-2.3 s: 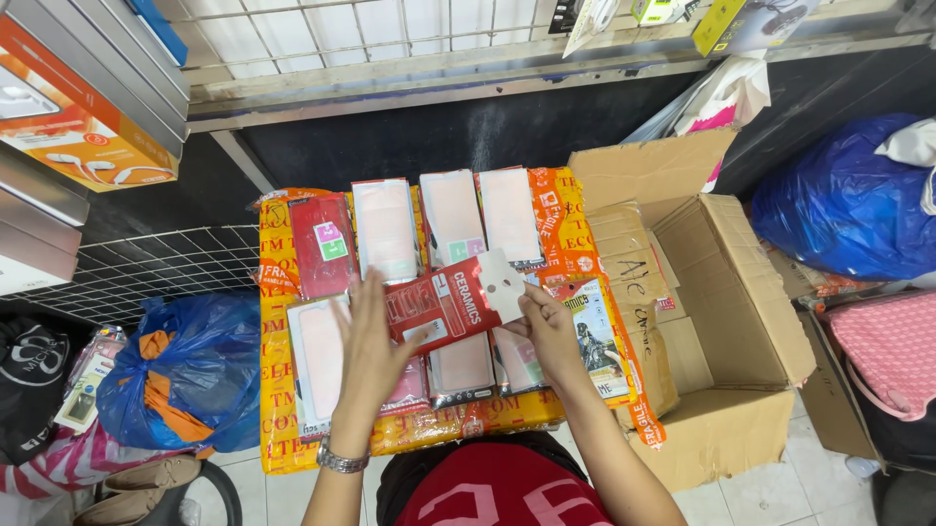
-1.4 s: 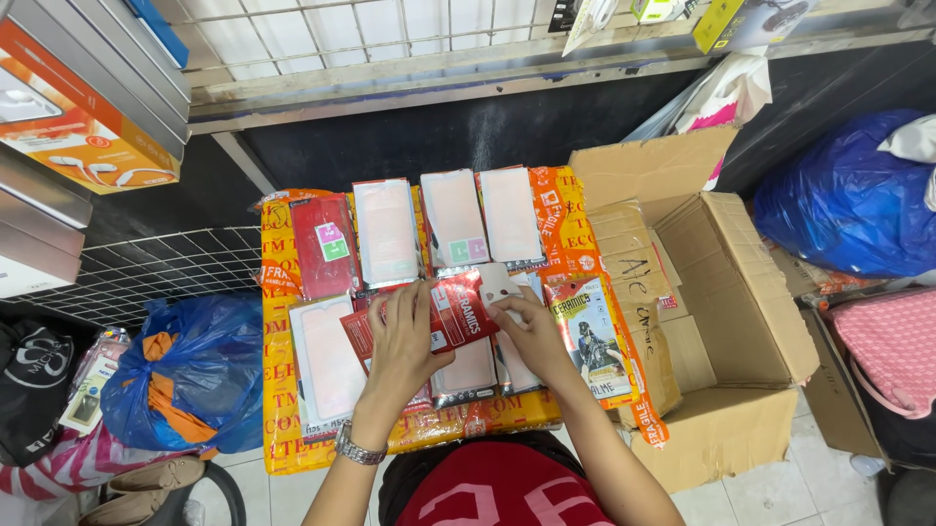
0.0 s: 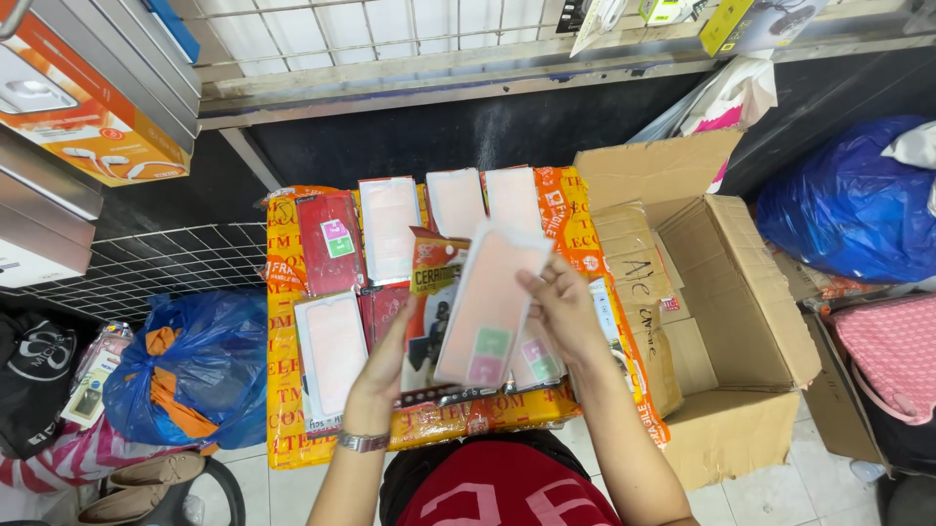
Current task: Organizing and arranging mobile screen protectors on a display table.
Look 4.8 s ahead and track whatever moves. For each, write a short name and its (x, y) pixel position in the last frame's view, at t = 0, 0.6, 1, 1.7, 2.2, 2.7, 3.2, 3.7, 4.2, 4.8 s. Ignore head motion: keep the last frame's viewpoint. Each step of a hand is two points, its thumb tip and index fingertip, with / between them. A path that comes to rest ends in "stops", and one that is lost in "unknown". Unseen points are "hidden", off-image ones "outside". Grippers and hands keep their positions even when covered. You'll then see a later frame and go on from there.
pink screen protector with green and pink sticker: (491, 307) (465, 332) (450, 338) (397, 339) (380, 346) (379, 346) (403, 321) stops
Ceramics package sleeve marked Realme: (608, 329) (608, 329) (608, 329) (608, 329) (608, 329) (608, 329) (608, 329) (598, 331) (597, 307) (476, 315)
left hand: (414, 297)/(450, 290) (460, 334)/(465, 306) (449, 340)/(457, 320) (401, 411)/(392, 386) (382, 417)/(380, 395) (384, 422)/(381, 394) (530, 353)/(523, 316) (594, 348)/(571, 307) (583, 331)/(555, 282) (448, 314)/(448, 283)
right hand: (528, 269)/(527, 257) (484, 288)/(494, 241) (469, 284)/(463, 264) (407, 287)/(404, 273) (395, 298)/(390, 286) (395, 294)/(391, 283) (615, 274)/(619, 262) (609, 316)/(625, 308) (617, 295)/(627, 288) (521, 288)/(513, 268)

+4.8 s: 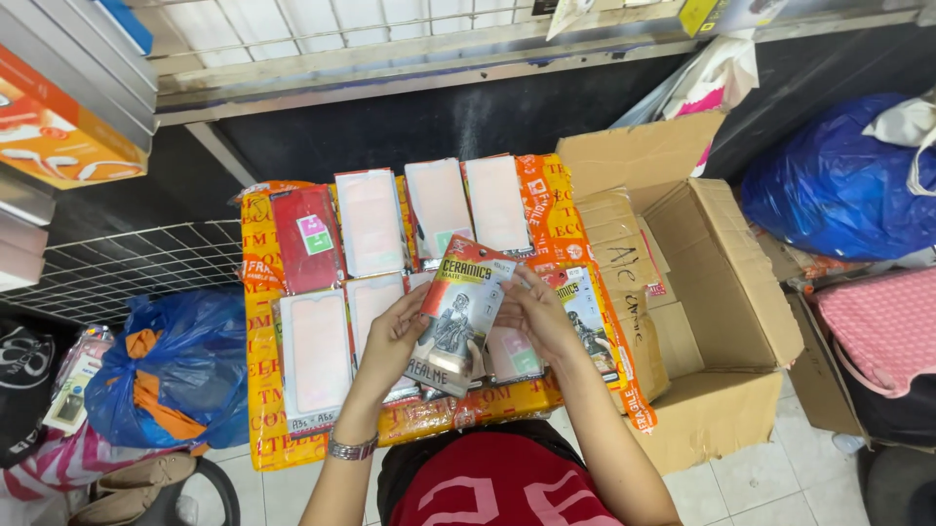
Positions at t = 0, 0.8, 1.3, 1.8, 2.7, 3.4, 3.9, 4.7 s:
Ceramics package sleeve marked Realme: (459, 317) (457, 296) (439, 302) (431, 314) (427, 312) (424, 321) (411, 320) (379, 316)
plain pink screen protector: hidden hidden hidden hidden hidden hidden (478, 273) (515, 264)
left hand: (431, 317)/(430, 285) (399, 342)/(423, 318) (392, 328)/(362, 289) (385, 336)/(359, 299) (464, 350)/(408, 268) (454, 348)/(428, 280) (444, 346)/(400, 277) (359, 301)/(395, 274)
right hand: (505, 288)/(497, 267) (522, 257)/(505, 238) (490, 306)/(501, 241) (492, 320)/(489, 256) (498, 290)/(478, 258) (474, 315)/(475, 305) (524, 264)/(510, 258) (545, 256)/(535, 245)

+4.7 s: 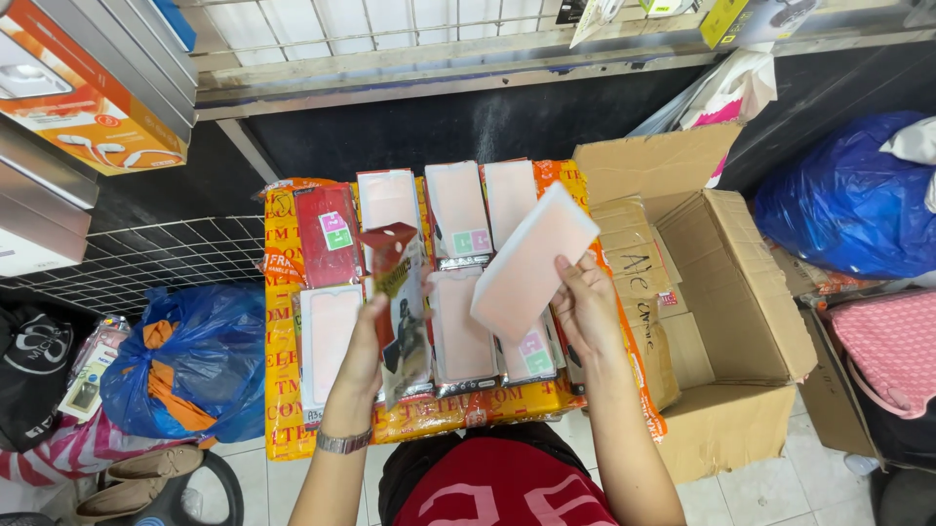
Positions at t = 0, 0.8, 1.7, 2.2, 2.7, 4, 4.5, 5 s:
plain pink screen protector: (534, 263) (459, 329) (482, 315) (420, 244) (387, 214) stops
red Ceramics package sleeve: (594, 328) (594, 328) (594, 328) (594, 328) (594, 328) (594, 328) (620, 306) (656, 264)
left hand: (381, 293)/(415, 269) (452, 320)/(458, 300) (460, 366)/(438, 327) (393, 312)/(391, 283) (361, 265)/(358, 255) (538, 281)/(542, 262) (581, 278)/(579, 267) (588, 240)/(581, 205)
right hand: (564, 257)/(554, 246) (471, 308)/(496, 266) (491, 260)/(488, 249) (427, 192)/(424, 182) (383, 164)/(384, 154) (622, 293)/(636, 277) (571, 370)/(634, 333) (581, 347)/(655, 302)

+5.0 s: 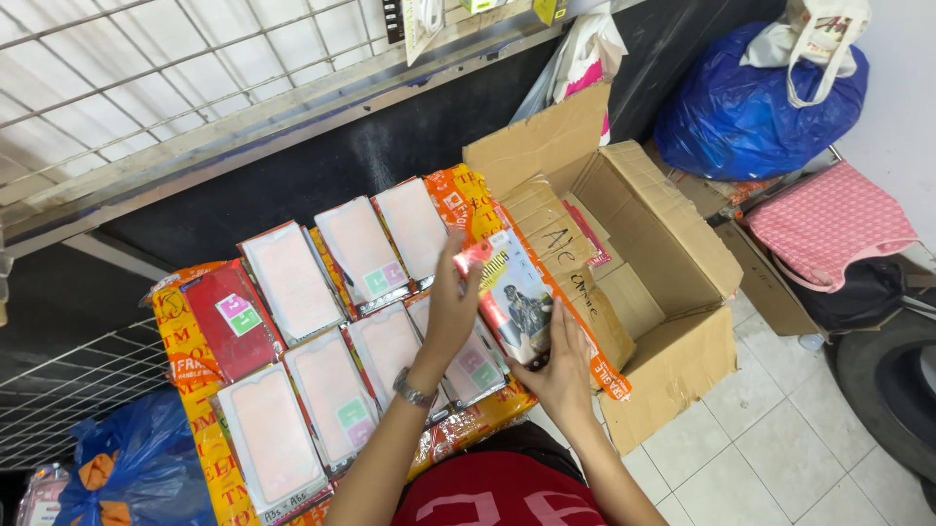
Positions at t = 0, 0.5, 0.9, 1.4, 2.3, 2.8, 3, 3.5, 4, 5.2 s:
red Ceramics package sleeve: (512, 300) (381, 348) (358, 406) (338, 364) (337, 362) (320, 391) (319, 395) (331, 395) (315, 408) (323, 331)
pink screen protector with green and pink sticker: hidden hidden hidden hidden hidden hidden hidden hidden (406, 316) (397, 380)
left hand: (477, 264)/(459, 231) (373, 357)/(359, 330) (348, 400)/(333, 359) (308, 404)/(305, 372) (303, 410)/(287, 379) (379, 403)/(302, 343) (368, 406)/(314, 352) (381, 409)/(332, 353) (376, 407)/(313, 353) (316, 369)/(364, 348)
right hand: (510, 365)/(562, 298) (413, 371)/(430, 315) (389, 328)/(372, 291) (389, 308)/(386, 280) (429, 306)/(416, 287) (412, 341)/(407, 311) (406, 354)/(397, 341) (392, 368)/(389, 367) (440, 300)/(421, 300) (379, 371)/(378, 338)

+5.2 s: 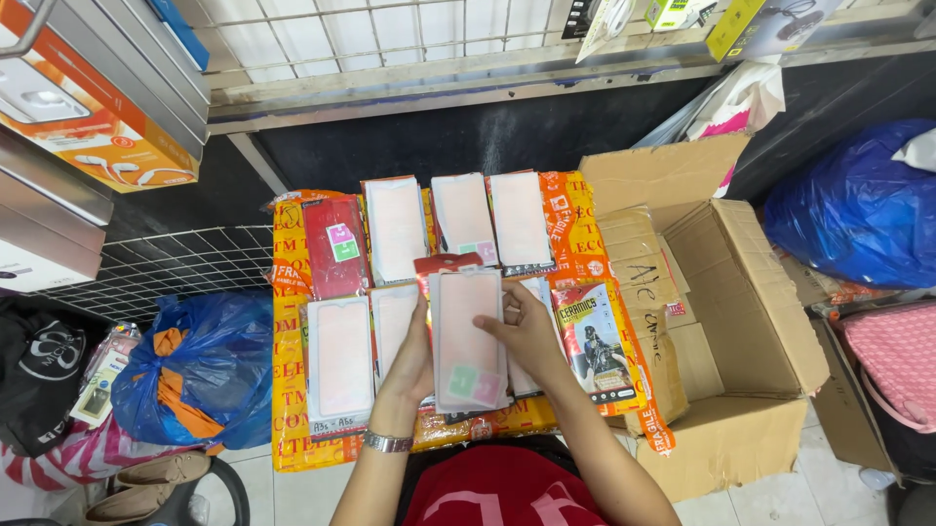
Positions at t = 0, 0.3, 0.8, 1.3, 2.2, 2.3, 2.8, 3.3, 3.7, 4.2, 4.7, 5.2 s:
pink screen protector with green and pink sticker: (469, 340) (465, 348) (403, 288) (325, 226) (332, 241) stops
red Ceramics package sleeve: (594, 342) (594, 342) (594, 342) (594, 342) (594, 342) (594, 342) (590, 332) (602, 325) (514, 276) (448, 323) (426, 318) (424, 311)
left hand: (423, 298)/(464, 297) (459, 329)/(471, 320) (380, 323)/(382, 308) (292, 268)/(286, 259) (288, 246)/(290, 236) (334, 237)/(338, 220) (566, 281)/(571, 271) (567, 274)/(590, 256) (499, 291)/(484, 254) (412, 326)/(412, 292) (354, 316)/(402, 309) (374, 328)/(379, 303)
right hand: (477, 320)/(483, 291) (468, 323)/(490, 263) (400, 248)/(396, 227) (306, 184)/(298, 165) (352, 169)/(343, 165) (422, 171)/(417, 165) (578, 373)/(638, 335) (574, 374)/(640, 332) (495, 340)/(560, 286) (507, 258)/(494, 218) (470, 273)/(464, 255) (466, 307)/(476, 252)

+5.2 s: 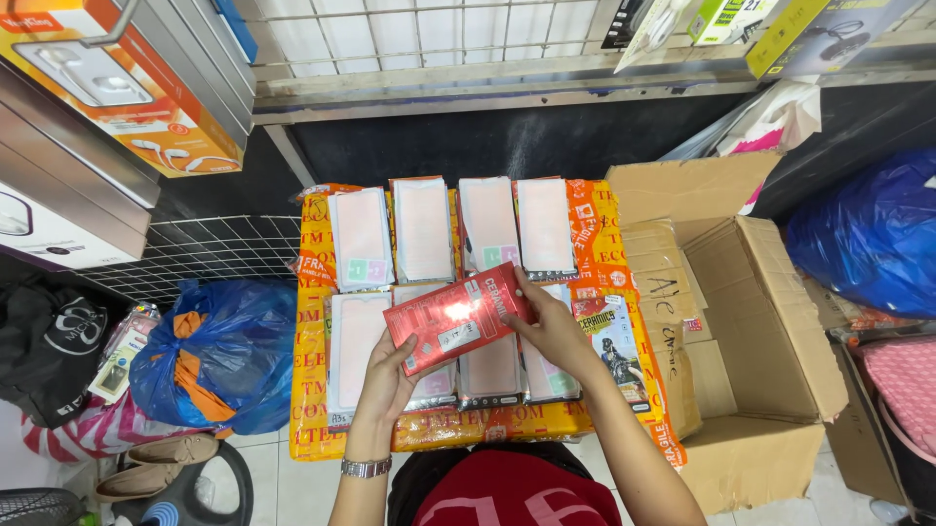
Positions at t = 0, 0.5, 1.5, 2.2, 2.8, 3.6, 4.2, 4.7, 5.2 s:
red Ceramics package sleeve: (458, 319) (463, 321) (461, 328) (460, 329) (442, 332) (433, 345) (423, 322) (456, 261) (480, 280)
plain pink screen protector: hidden hidden hidden hidden (509, 313) (514, 278) (546, 282) (478, 339) (489, 358)
left hand: (414, 335)/(419, 309) (419, 337)/(419, 308) (483, 371)/(456, 284) (482, 364)/(463, 295) (476, 368)/(449, 293) (482, 360)/(438, 299) (391, 290)/(439, 277) (470, 325)/(474, 307) (487, 347)/(493, 327)
right hand: (506, 321)/(519, 265) (530, 314)/(530, 271) (526, 311)/(505, 305) (499, 334)/(498, 317) (549, 312)/(542, 308) (541, 296)/(535, 284) (579, 279)/(575, 272) (501, 314)/(504, 302) (500, 313)/(498, 273)

